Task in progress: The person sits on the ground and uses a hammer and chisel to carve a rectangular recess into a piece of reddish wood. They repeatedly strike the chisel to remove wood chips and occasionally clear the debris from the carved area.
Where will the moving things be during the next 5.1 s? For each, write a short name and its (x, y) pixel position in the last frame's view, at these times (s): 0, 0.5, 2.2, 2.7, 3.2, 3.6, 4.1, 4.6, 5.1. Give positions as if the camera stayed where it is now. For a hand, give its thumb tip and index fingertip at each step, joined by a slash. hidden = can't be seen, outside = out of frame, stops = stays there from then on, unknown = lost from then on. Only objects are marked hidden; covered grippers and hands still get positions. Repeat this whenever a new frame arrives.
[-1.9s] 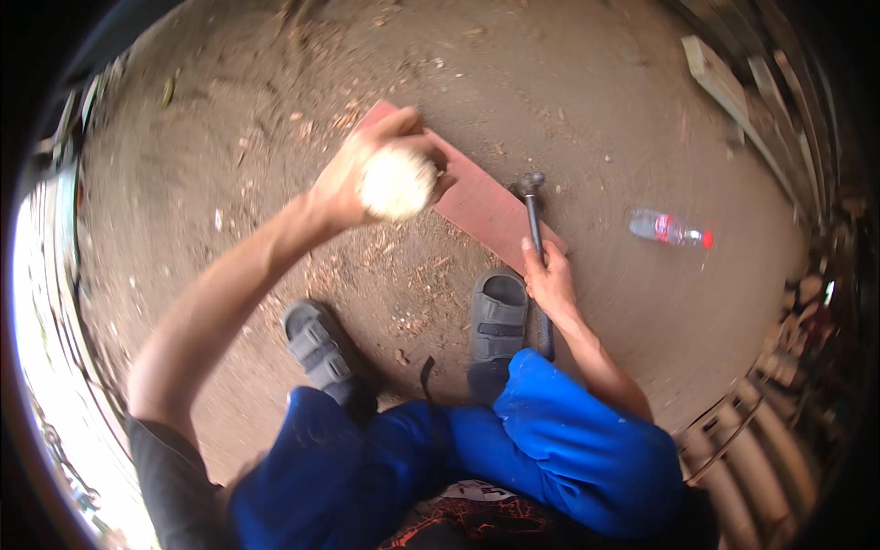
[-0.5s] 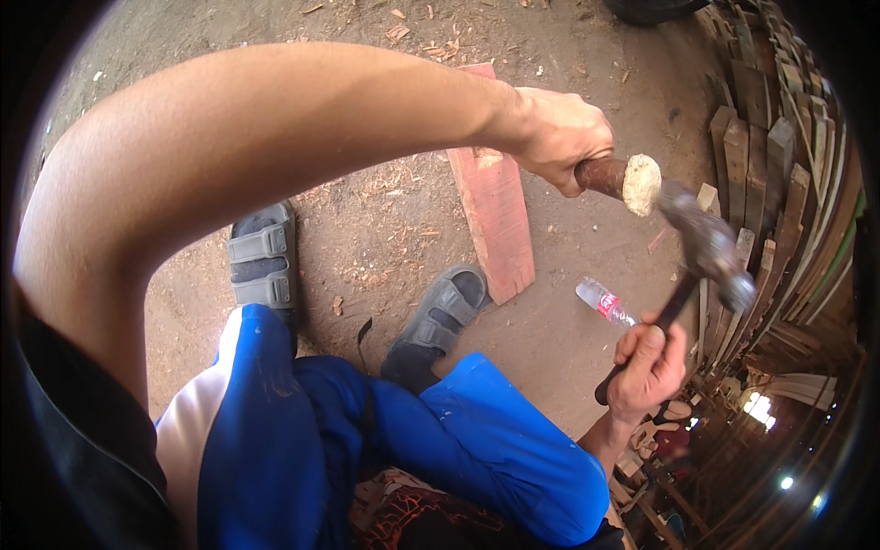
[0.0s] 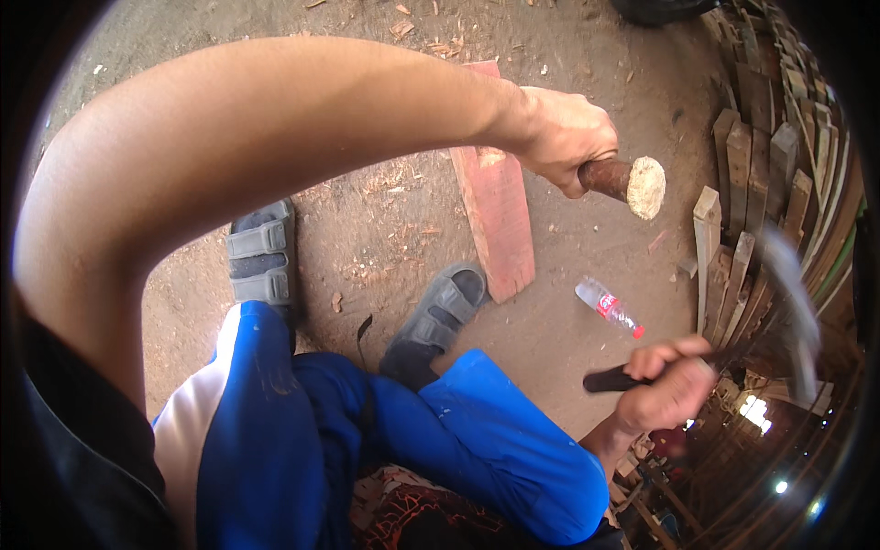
wooden-handled chisel: (593, 175) (591, 193) (578, 185) (577, 184) (566, 177) (565, 169) (574, 167) (593, 175) (588, 173)
ball-peen hammer: (729, 357) (742, 346) (703, 330) (691, 323) (729, 393) (728, 371) (710, 341) (682, 299) (700, 318)
right hand: (697, 365)/(684, 342) (719, 367)/(700, 345) (676, 360)/(654, 336) (662, 354)/(642, 333) (697, 406)/(683, 363) (689, 387)/(669, 351) (671, 352)/(652, 332) (646, 344)/(620, 326) (666, 359)/(638, 333)

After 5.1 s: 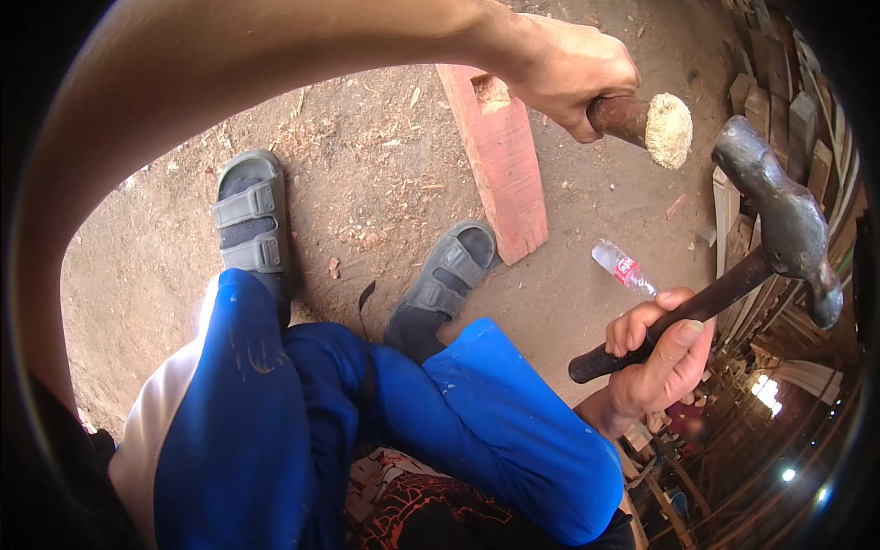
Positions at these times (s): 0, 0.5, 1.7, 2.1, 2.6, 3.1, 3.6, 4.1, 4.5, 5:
wooden-handled chisel: (605, 114) (603, 109) (532, 71) (441, 67) (449, 57) (450, 57) (473, 43) (516, 34) (515, 41) (496, 70)
ball-peen hammer: (732, 286) (718, 265) (620, 221) (490, 196) (505, 194) (554, 211) stops
reddish wood block: (498, 140) (498, 140) (498, 140) (498, 134) (504, 133) (497, 122) (492, 117) (494, 117) (506, 121) (509, 127)
left hand: (588, 116)/(582, 100) (587, 127)/(583, 102) (550, 109)/(560, 86) (468, 95)/(469, 83) (464, 85)/(468, 74) (462, 82)/(467, 71) (474, 65)/(484, 51) (521, 51)/(516, 37) (525, 61)/(521, 46) (511, 93)/(513, 81)
right hand: (702, 328)/(668, 296) (691, 305)/(663, 295) (628, 256)/(607, 250) (497, 224)/(503, 233) (529, 205)/(540, 201) (496, 120)/(513, 94) (480, 135)/(488, 109) (480, 134)/(495, 105) (481, 127)/(523, 91) (479, 126)/(509, 88)

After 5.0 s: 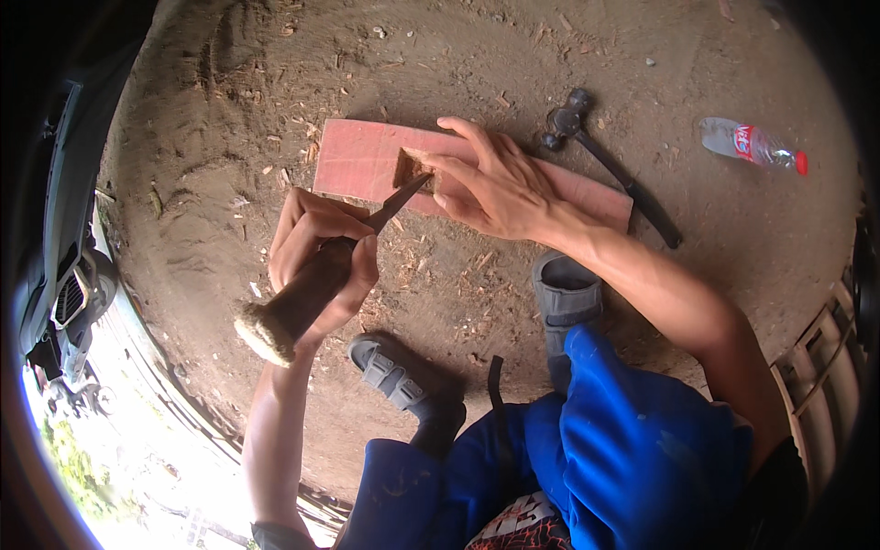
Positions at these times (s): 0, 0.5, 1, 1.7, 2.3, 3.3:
wooden-handled chisel: (338, 256) (427, 311) (401, 289) (319, 222) (215, 282) (135, 332)
reddish wood block: (465, 173) (465, 180) (472, 171) (479, 182) (476, 197) (445, 287)
left hand: (376, 234)/(361, 231) (438, 327)/(450, 309) (424, 285)/(421, 273) (367, 222)/(360, 216) (261, 244)/(251, 223) (118, 317)/(120, 290)
right hand: (440, 210)/(424, 147) (545, 156)/(565, 108) (569, 167)/(584, 134) (518, 213)/(499, 158) (524, 223)/(504, 197) (475, 288)/(453, 266)

